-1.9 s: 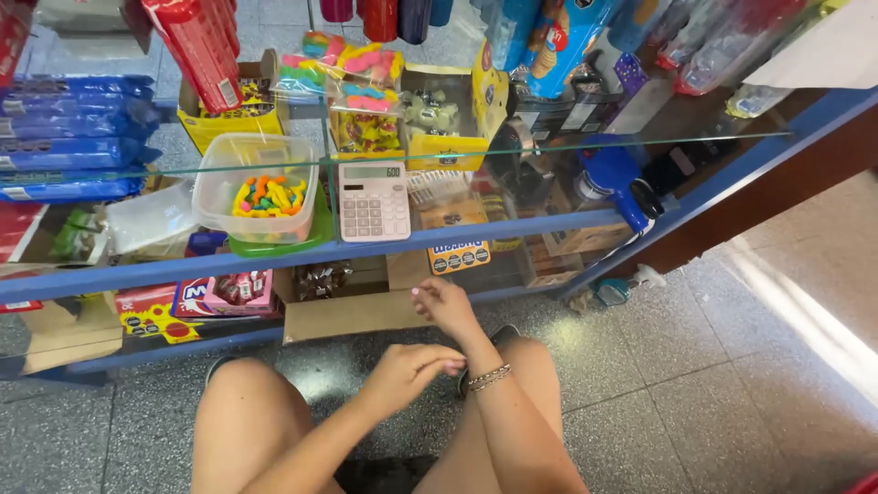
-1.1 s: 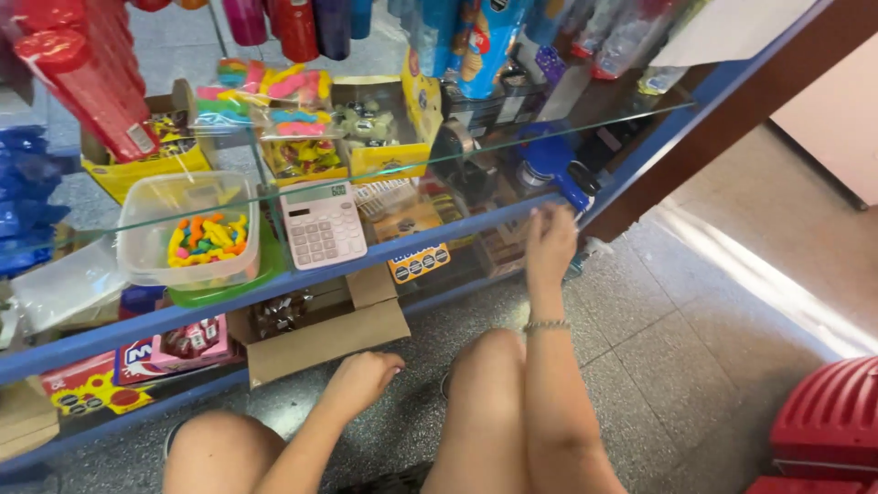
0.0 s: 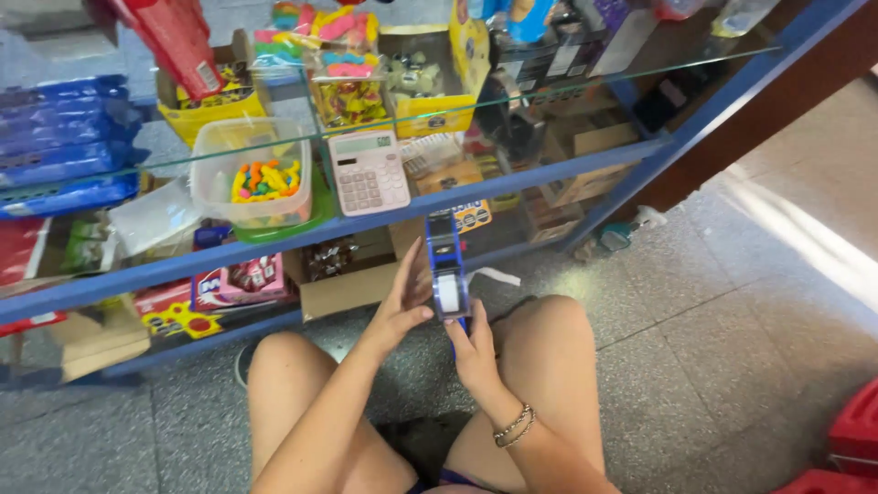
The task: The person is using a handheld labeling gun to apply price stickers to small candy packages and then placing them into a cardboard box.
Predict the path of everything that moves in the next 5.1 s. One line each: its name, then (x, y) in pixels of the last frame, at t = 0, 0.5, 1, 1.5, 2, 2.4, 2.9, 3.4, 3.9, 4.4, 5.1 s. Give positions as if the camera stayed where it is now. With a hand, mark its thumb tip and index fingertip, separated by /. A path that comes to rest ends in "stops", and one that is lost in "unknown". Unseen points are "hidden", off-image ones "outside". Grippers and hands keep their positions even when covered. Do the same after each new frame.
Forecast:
blue labeling gun: (447, 269) (432, 268) (413, 252) (414, 255) (415, 255) (407, 259) (411, 256) (409, 256) (407, 262) (406, 267) (431, 312)
left hand: (444, 310)/(420, 235) (313, 237)/(320, 221) (261, 137)/(268, 155) (276, 168)/(273, 169) (268, 169)/(274, 165) (303, 198)/(307, 182) (269, 166)/(277, 166) (300, 170)/(296, 167) (272, 172)/(274, 159) (429, 309)/(366, 245) (433, 355)/(406, 278)
right hand: (448, 316)/(454, 306) (420, 311)/(418, 305) (408, 296)/(413, 284) (411, 298)/(414, 281) (410, 299)/(414, 294) (403, 303)/(418, 285) (409, 302)/(422, 282) (408, 302)/(419, 285) (404, 304)/(415, 298) (404, 307)/(416, 297) (460, 282)/(447, 297)

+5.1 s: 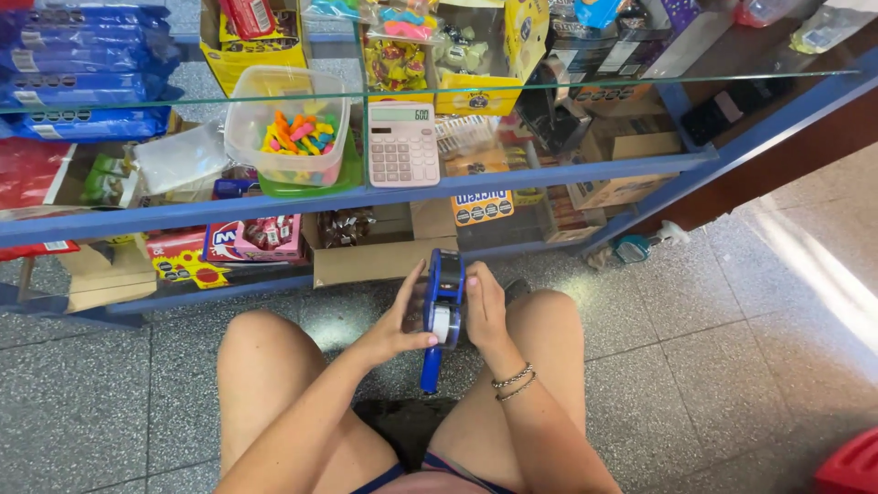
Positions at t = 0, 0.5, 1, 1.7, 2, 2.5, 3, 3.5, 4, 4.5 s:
blue labeling gun: (443, 302) (442, 300) (445, 299) (429, 279) (445, 240) (515, 253) (514, 262) (481, 262) (438, 285) (410, 306)
small bag of multicolored gummies: (402, 23) (402, 23) (402, 23) (402, 23) (402, 23) (398, 25) (460, 284) (431, 301) (356, 267) (359, 265)
left hand: (439, 345)/(421, 263) (442, 341)/(423, 262) (446, 347)/(428, 263) (439, 332)/(398, 242) (479, 308)/(403, 206) (450, 88)/(415, 11) (454, 277)/(472, 280) (430, 309)/(430, 294) (336, 261)/(348, 255) (347, 262)/(357, 257)
right hand: (477, 276)/(460, 288) (478, 273)/(465, 292) (482, 270)/(468, 298) (485, 285)/(449, 276) (434, 302)/(432, 294) (470, 286)/(473, 284) (473, 298)/(478, 276) (439, 304)/(447, 291) (426, 329)/(440, 335) (410, 340)/(428, 342)

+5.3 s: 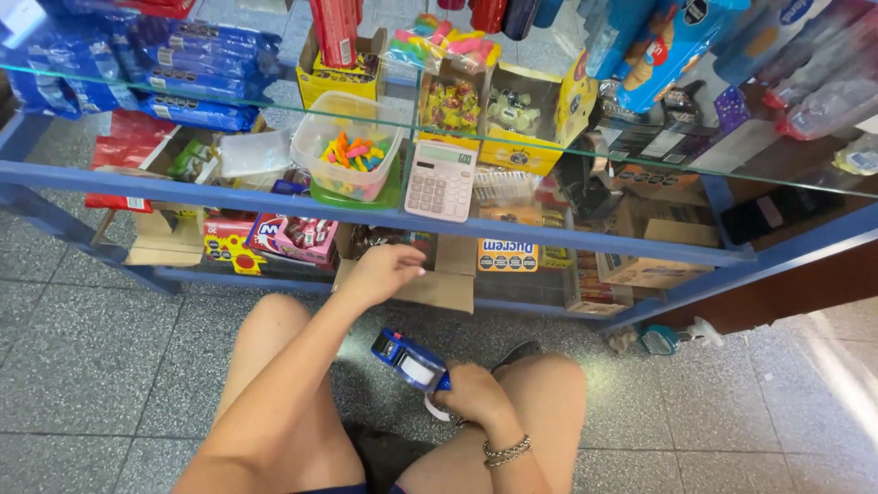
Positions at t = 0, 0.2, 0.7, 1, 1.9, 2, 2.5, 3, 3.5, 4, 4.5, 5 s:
blue labeling gun: (410, 362) (407, 358) (404, 360) (412, 339) (424, 317) (423, 318) (437, 314) (686, 356) (691, 339) (646, 317) (632, 295) (602, 264)
small bag of pink, yellow and teal gummies: (412, 51) (412, 51) (415, 58) (392, 164) (381, 295) (378, 288) (429, 362) (461, 409) (461, 409) (470, 391) (479, 371) (469, 294)
left hand: (422, 271)/(426, 258) (461, 201)/(471, 192) (451, 150)/(426, 84) (389, 167)/(381, 163) (374, 259)/(410, 251) (366, 257)/(398, 247) (386, 291)/(417, 295) (454, 369)/(457, 369) (461, 419)/(461, 407) (450, 438)/(443, 442) (476, 369)/(476, 369) (476, 292)/(489, 285)
right hand: (435, 399)/(442, 383) (435, 392)/(437, 379) (434, 398)/(435, 377) (423, 383)/(422, 357) (415, 363)/(413, 372) (418, 366)/(418, 383) (424, 358)/(430, 376) (621, 353)/(608, 343) (629, 329)/(611, 327) (600, 306)/(576, 314) (589, 293)/(565, 299) (552, 273)/(542, 274)

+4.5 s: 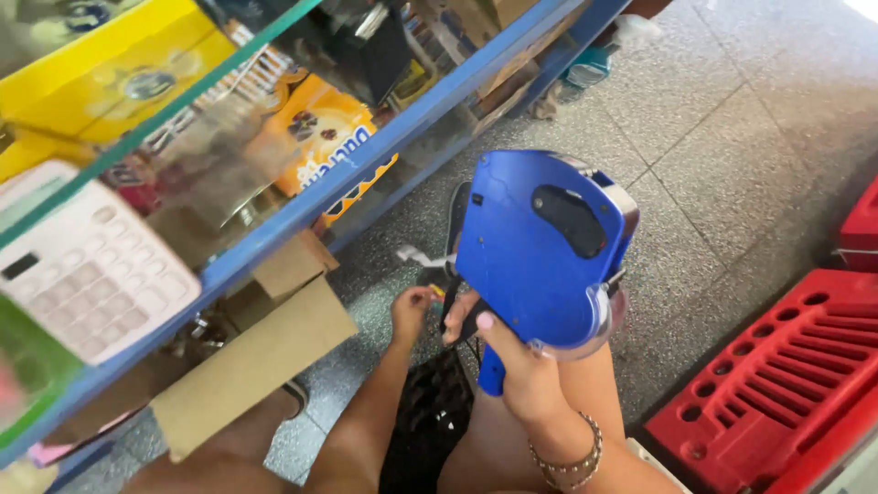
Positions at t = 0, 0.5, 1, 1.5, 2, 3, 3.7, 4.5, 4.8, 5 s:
blue labeling gun: (539, 250) (465, 227) (481, 218) (445, 266) (437, 281) (307, 378) outside (338, 373) (346, 354) (345, 352)
small bag of pink, yellow and teal gummies: (435, 291) (338, 354) (247, 391) (197, 356) hidden hidden hidden hidden hidden hidden
small bag of pink and yellow gummies: outside outside outside outside outside (274, 449) (151, 493) (229, 425) (229, 401) (227, 351)
left hand: (430, 293)/(430, 292) (341, 358)/(352, 318) (220, 373)/(245, 349) (273, 352)/(276, 337) outside (248, 422)/(277, 396) outside/(151, 413) (189, 416)/(232, 369) (251, 393)/(228, 369) (247, 349)/(225, 329)
right hand: (477, 309)/(450, 328) (406, 291)/(396, 295) (409, 262)/(401, 264) (380, 324)/(361, 322) (382, 344)/(370, 346) (317, 443)/(304, 403) outside (366, 428)/(373, 428) (372, 411)/(380, 402) (363, 410)/(372, 407)

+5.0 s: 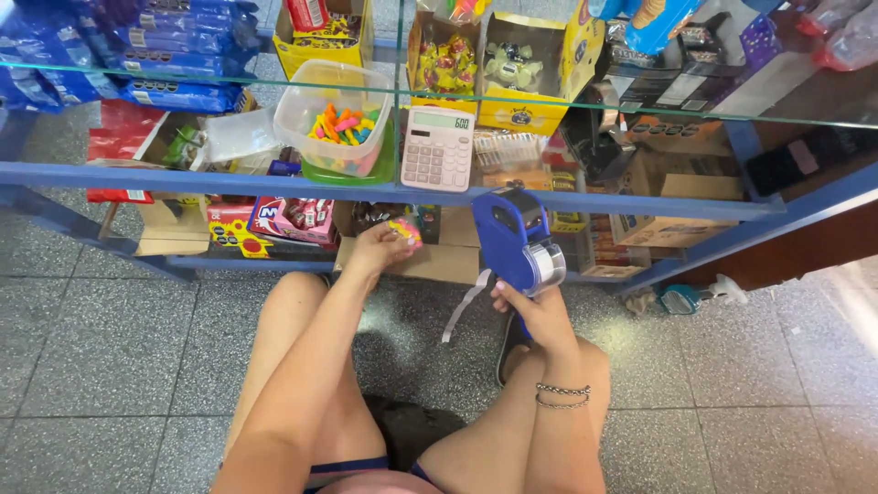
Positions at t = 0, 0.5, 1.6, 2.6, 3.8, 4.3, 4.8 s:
blue labeling gun: (516, 242) (521, 234) (509, 238) (443, 298) (452, 287) stops
small bag of orange, green and yellow gummies: (464, 8) (464, 8) (405, 261) (384, 248) hidden hidden hidden
left hand: (412, 240)/(403, 226) (473, 182)/(482, 170) (392, 243)/(426, 243) (366, 228)/(388, 217) (336, 92)/(331, 92) (365, 180)/(367, 167) (521, 474)/outside
right hand: (496, 280)/(494, 290) (501, 274)/(497, 282) (484, 273)/(478, 280) (453, 340)/(471, 355) (460, 328)/(484, 345) (461, 331)/(481, 337) (459, 329)/(464, 308)

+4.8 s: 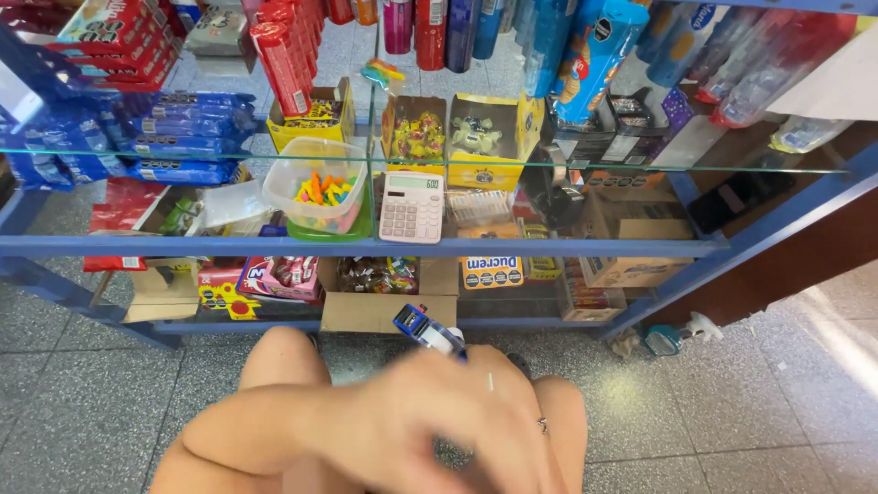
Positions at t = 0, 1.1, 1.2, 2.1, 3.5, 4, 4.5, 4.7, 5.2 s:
blue labeling gun: (428, 332) (437, 332) (434, 331) (398, 320) (449, 312) (634, 259) (625, 206) (611, 193) (608, 199)
small bag of orange, yellow and blue gummies: (383, 73) (421, 232) (390, 259) (368, 292) hidden hidden hidden hidden hidden
left hand: (428, 398)/(498, 453) (412, 226)/(421, 212) (377, 251)/(389, 243) (356, 280)/(369, 281) (370, 300)/(379, 294) (393, 292)/(402, 289) stops
right hand: (439, 373)/(444, 354) (446, 373)/(466, 379) (444, 373)/(456, 379) (403, 358)/(417, 355) (448, 358)/(454, 345) (593, 295)/(620, 292) (613, 235)/(648, 232) (593, 225)/(614, 209) (496, 250)/(490, 244)

